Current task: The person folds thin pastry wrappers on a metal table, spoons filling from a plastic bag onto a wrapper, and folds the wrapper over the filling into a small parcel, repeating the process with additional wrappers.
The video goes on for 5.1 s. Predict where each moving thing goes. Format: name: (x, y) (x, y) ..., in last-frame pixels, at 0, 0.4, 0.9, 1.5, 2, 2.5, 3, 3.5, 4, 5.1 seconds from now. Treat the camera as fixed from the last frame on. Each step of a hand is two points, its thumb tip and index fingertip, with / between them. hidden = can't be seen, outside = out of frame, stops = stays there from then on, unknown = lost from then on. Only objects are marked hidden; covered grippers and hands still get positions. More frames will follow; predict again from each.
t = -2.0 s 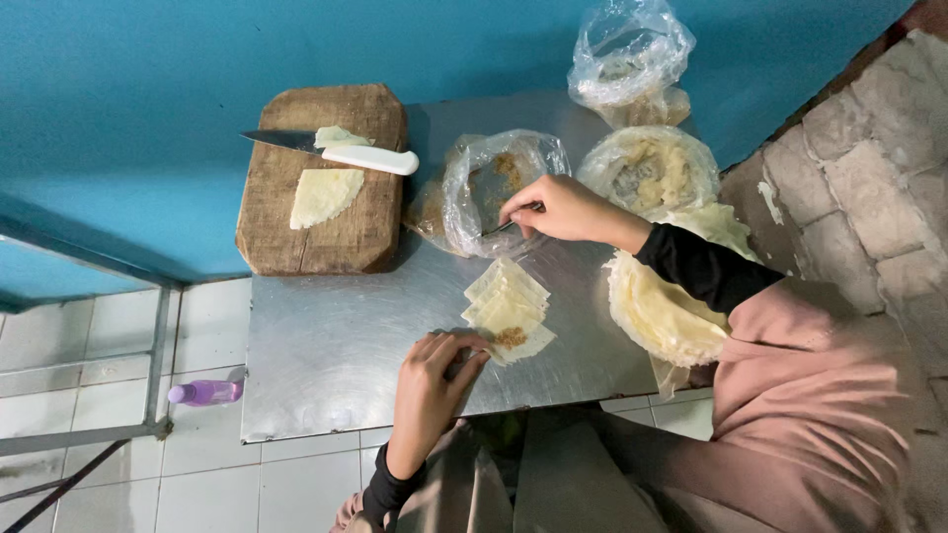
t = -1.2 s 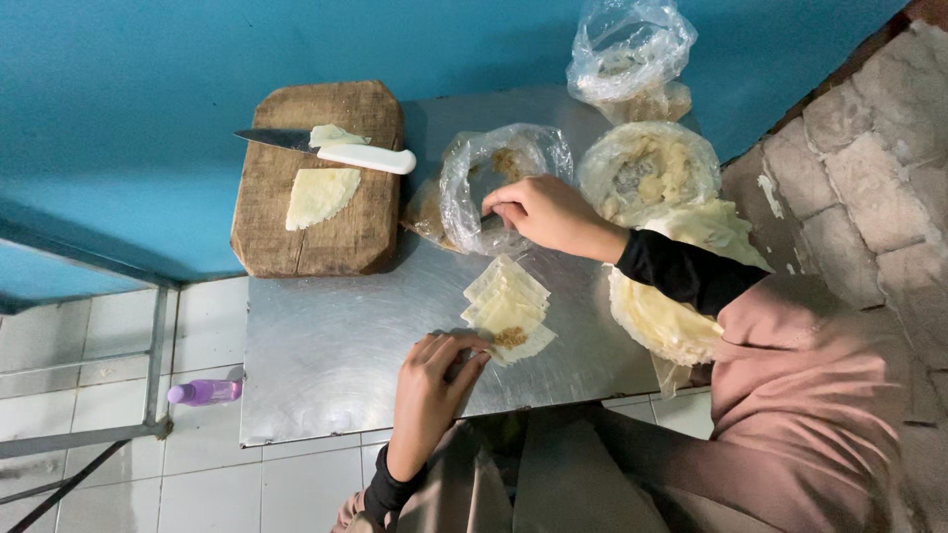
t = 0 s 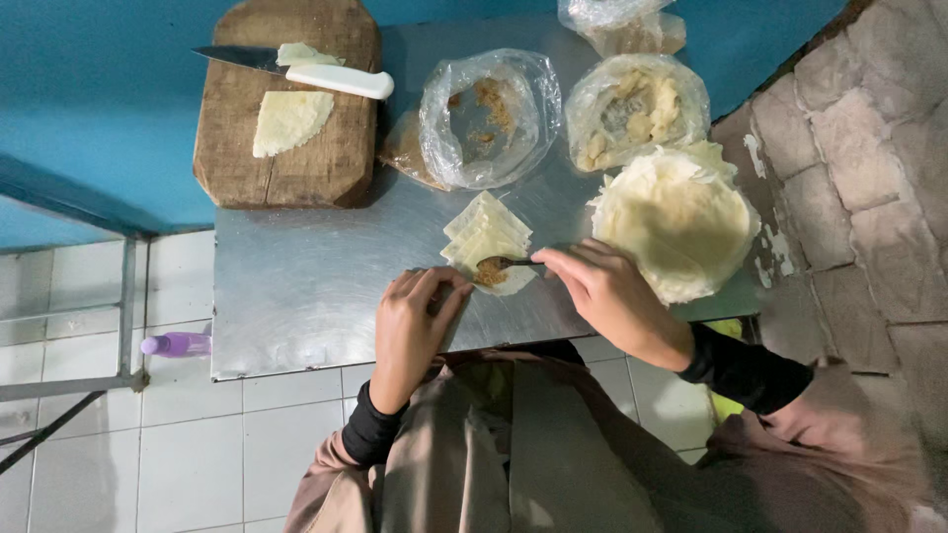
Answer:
small black spoon: (511, 262) (513, 270) (520, 234) (497, 149) stops
left hand: (469, 289)/(456, 283) (466, 287)/(455, 281) (469, 292)/(459, 284) (475, 291)/(475, 271) (480, 299)/(478, 278) (483, 305)/(481, 280) (483, 304)/(478, 285) (470, 307)/(480, 273) (473, 307)/(478, 280) (468, 289)/(471, 271)
right hand: (561, 269)/(540, 249) (576, 295)/(549, 270) (564, 259)/(553, 238) (524, 188)/(527, 157) (532, 286)/(542, 266) (521, 277)/(526, 267) (504, 291)/(506, 273) (508, 297)/(497, 277) (529, 313)/(504, 294) (520, 286)/(506, 273)

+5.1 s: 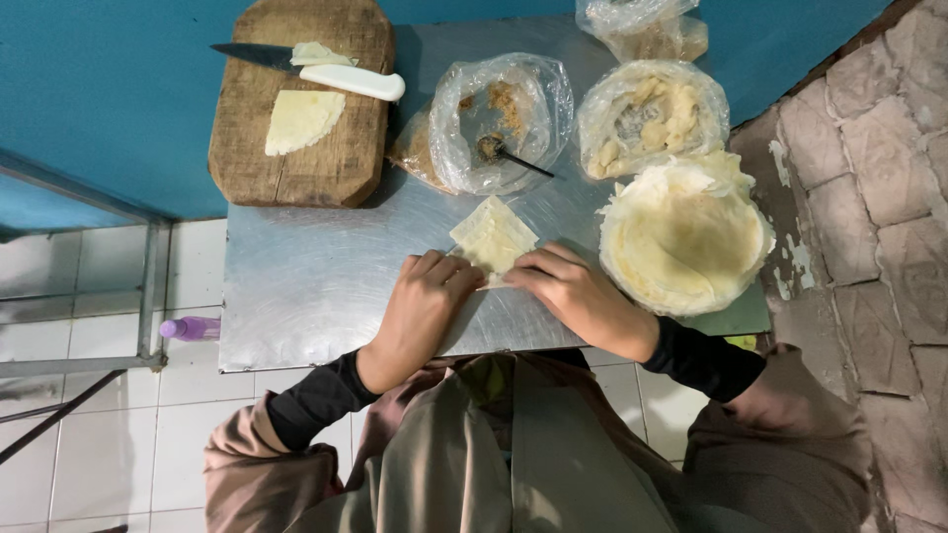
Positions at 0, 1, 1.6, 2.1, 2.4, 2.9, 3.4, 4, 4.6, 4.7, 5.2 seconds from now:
thin wedge-shaped pastry wrapper: (495, 278) (495, 264) (497, 263) (497, 259) (494, 253) (492, 245) (493, 236) (491, 232) (532, 245) (517, 297) hidden
left hand: (473, 293)/(477, 274) (479, 273)/(471, 265) (481, 277)/(473, 266) (483, 268)/(467, 265) (481, 265)/(478, 254) (483, 259)/(479, 247) (477, 254)/(482, 240) (480, 264)/(481, 232) (476, 262)/(467, 207) (475, 263)/(465, 210) (418, 294)/(400, 261)
right hand: (525, 292)/(511, 278) (515, 271)/(513, 261) (515, 276)/(517, 264) (511, 264)/(506, 249) (514, 272)/(502, 255) (508, 261)/(501, 246) (509, 258)/(497, 236) (508, 250)/(503, 230) (530, 257)/(532, 238) (537, 310)/(533, 294) (571, 355)/(566, 335)

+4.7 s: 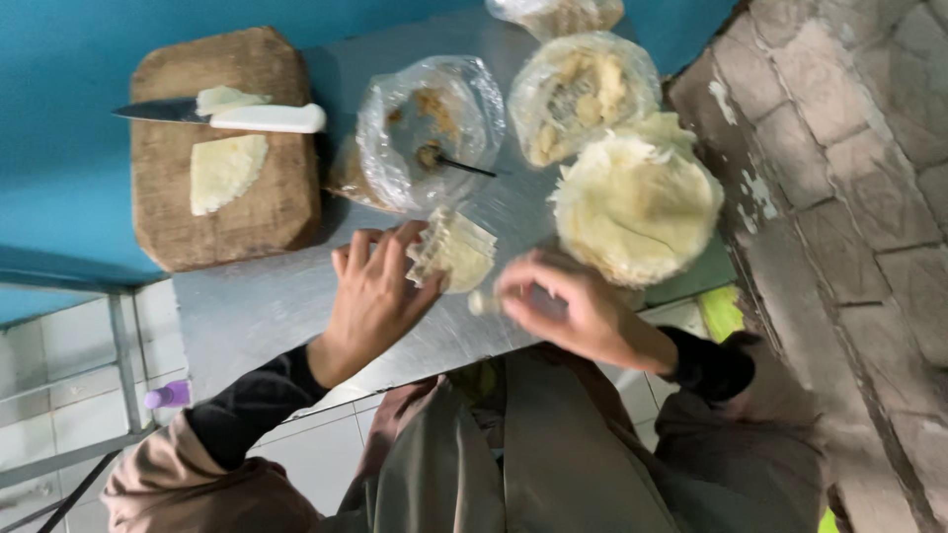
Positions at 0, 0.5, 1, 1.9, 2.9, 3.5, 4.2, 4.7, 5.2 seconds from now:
small black spoon: (450, 163) (450, 163) (450, 163) (450, 163) (452, 117) (435, 120) (444, 154) (450, 177) (456, 155)
left hand: (439, 275)/(417, 226) (389, 319)/(361, 292) (337, 323)/(336, 323) (428, 299)/(420, 273) (423, 299)/(434, 273) (425, 303)/(441, 273) (426, 295)/(437, 271) stops
right hand: (509, 311)/(503, 296) (559, 338)/(550, 319) (521, 276)/(518, 247) (615, 387)/(617, 386) (488, 137)/(481, 124) (467, 137)/(459, 126) (437, 174)/(416, 163) (472, 169)/(460, 168) (495, 142)/(484, 143)

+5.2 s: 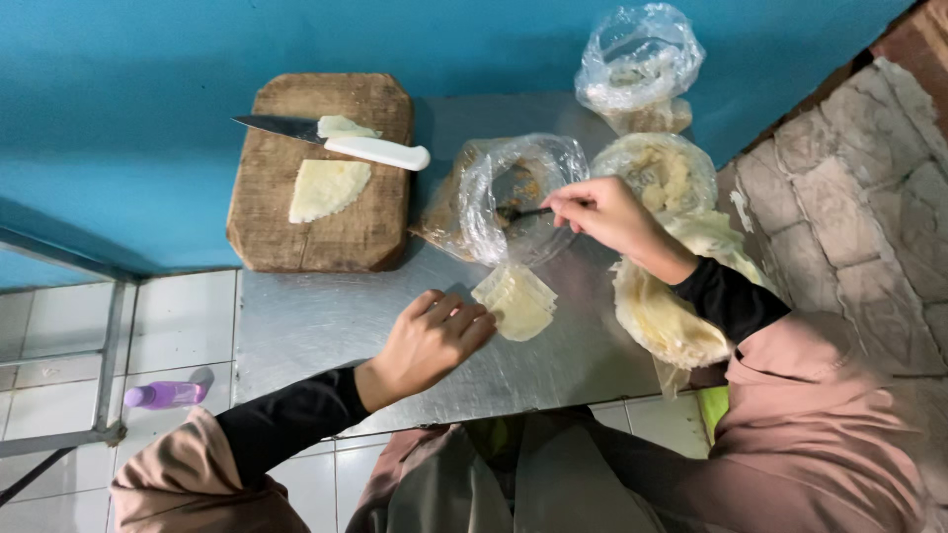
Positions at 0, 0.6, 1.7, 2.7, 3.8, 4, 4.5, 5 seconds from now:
small black spoon: (524, 213) (534, 302) (533, 317) (502, 225) (487, 214) (485, 212) (547, 239) (530, 307)
left hand: (475, 333)/(488, 314) (492, 323)/(478, 314) stops
right hand: (557, 207)/(545, 207) (576, 302)/(564, 288) (587, 341)/(570, 318) (514, 230)/(506, 222) (481, 210)/(469, 205) (487, 201)/(479, 200) (594, 232)/(584, 230) (589, 326)/(565, 303)

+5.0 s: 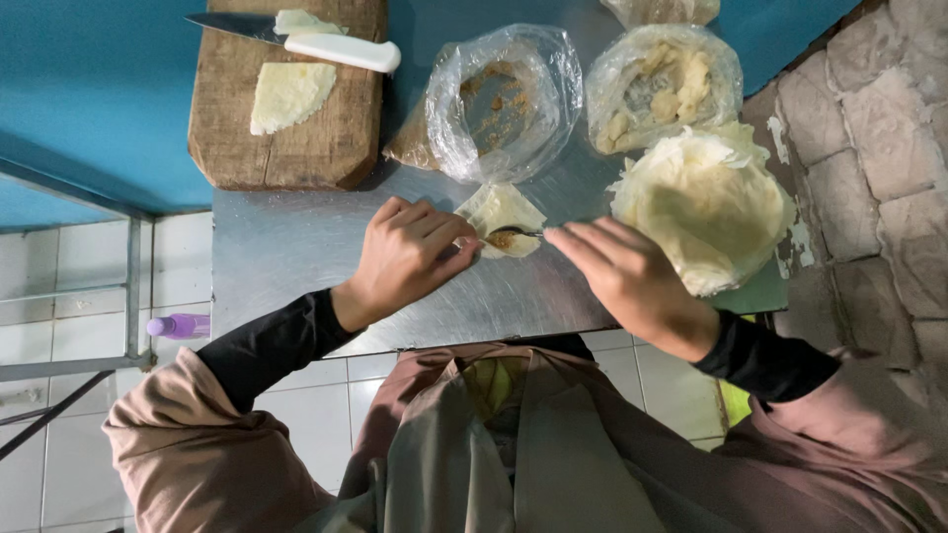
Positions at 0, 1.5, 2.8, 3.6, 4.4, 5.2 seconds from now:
small black spoon: (517, 231) (513, 139) stops
left hand: (475, 246)/(466, 238) (475, 244)/(464, 236) (475, 246)/(464, 237) (473, 252)/(469, 243) (473, 269)/(491, 244) (472, 270)/(495, 242)
right hand: (582, 253)/(556, 227) (564, 372)/(526, 358) (611, 462)/(571, 461) (543, 261)/(541, 241) (545, 257)/(528, 240) (522, 265)/(512, 247)

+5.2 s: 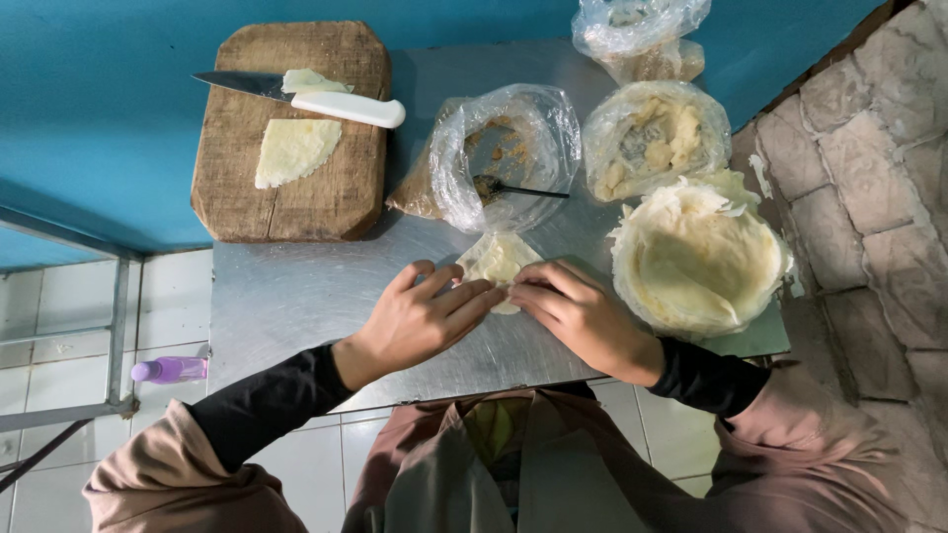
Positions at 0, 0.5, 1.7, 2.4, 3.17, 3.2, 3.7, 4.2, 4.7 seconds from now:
thin wedge-shaped pastry wrapper: (502, 284) (504, 287) (503, 279) (503, 272) (501, 261) (501, 260) (498, 260) (497, 249) (497, 241)
left hand: (474, 315)/(497, 287) (476, 315)/(496, 289) (492, 302)/(483, 281) (490, 275)/(479, 262) (489, 269)/(468, 261) (489, 270)/(468, 262) (491, 273)/(479, 256) (484, 260)/(476, 249) (480, 258)/(479, 240)
right hand: (524, 309)/(514, 292) (549, 321)/(512, 306) (521, 296)/(519, 280) (516, 275)/(516, 262) (511, 264)/(515, 253) (511, 263)/(512, 249) (509, 271)/(506, 256) (513, 259)/(504, 245) (508, 251)/(508, 232)

